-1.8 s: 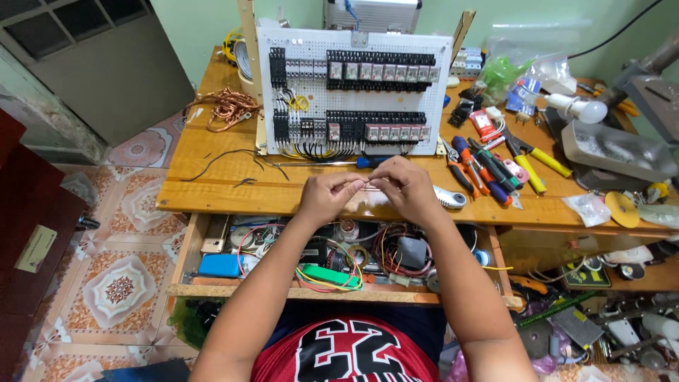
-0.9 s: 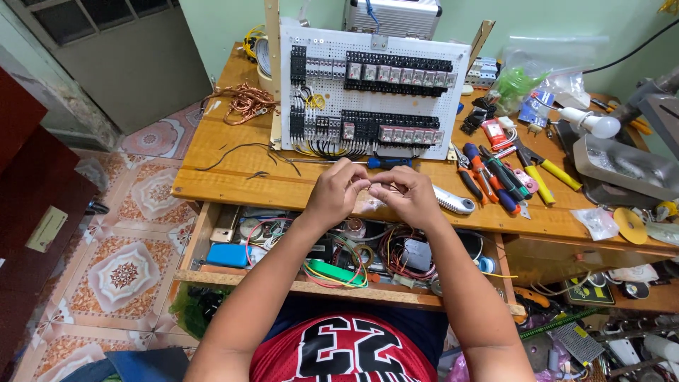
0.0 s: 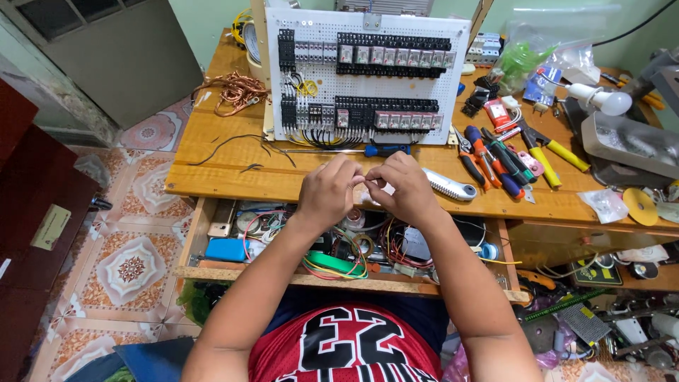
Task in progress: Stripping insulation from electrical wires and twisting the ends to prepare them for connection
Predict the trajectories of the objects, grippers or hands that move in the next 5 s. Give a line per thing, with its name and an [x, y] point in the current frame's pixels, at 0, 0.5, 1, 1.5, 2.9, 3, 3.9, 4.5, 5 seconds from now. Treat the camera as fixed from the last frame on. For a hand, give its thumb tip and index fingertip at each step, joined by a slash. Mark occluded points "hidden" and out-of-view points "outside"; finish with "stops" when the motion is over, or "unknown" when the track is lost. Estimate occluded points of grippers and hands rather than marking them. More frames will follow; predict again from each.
thin black insulated copper wire: [366, 179] [369, 179] [368, 179] [371, 183] [375, 192] [374, 188] [380, 179] [386, 179] [386, 178]
left hand: [367, 177]/[358, 177] [364, 174]/[360, 176] [365, 176]/[360, 179] [365, 185]/[364, 188] [373, 184]/[374, 180] [372, 179]/[371, 175] [374, 166]/[376, 157] [381, 169]/[385, 166] [379, 176]/[386, 184]
right hand: [366, 182]/[368, 180] [373, 179]/[374, 176] [370, 182]/[371, 179] [373, 175]/[370, 178] [388, 173]/[386, 178] [387, 171]/[383, 174] [376, 166]/[378, 161] [384, 162]/[381, 165] [396, 146]/[390, 153]

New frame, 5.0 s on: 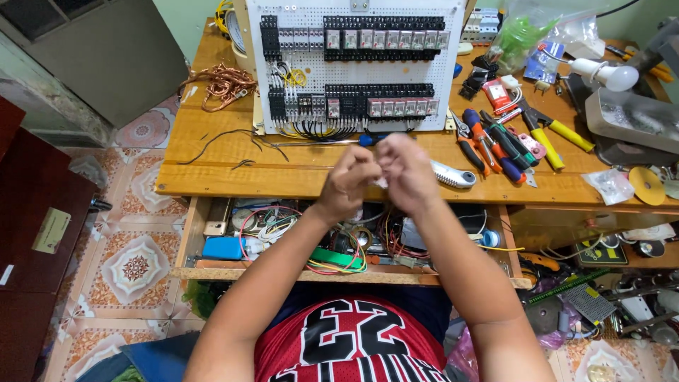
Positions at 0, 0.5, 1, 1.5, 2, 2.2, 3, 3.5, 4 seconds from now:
thin black insulated copper wire: [381, 170] [354, 151] [362, 164] [356, 163] [355, 163] [359, 164] [363, 166] [374, 169] [382, 164]
left hand: [374, 169]/[382, 177] [341, 150]/[339, 149] [344, 149]/[346, 143] [346, 153]/[346, 151] [351, 159]/[354, 156] [354, 162]/[357, 160] [357, 166]/[361, 165] [378, 174]/[370, 167] [382, 169]/[375, 168]
right hand: [390, 136]/[385, 144] [365, 142]/[371, 135] [254, 147]/[259, 150] [343, 143]/[341, 129] [362, 164]/[352, 160] [365, 159]/[356, 159] [359, 164]/[358, 163] [375, 158]/[375, 165] [392, 152]/[386, 161]

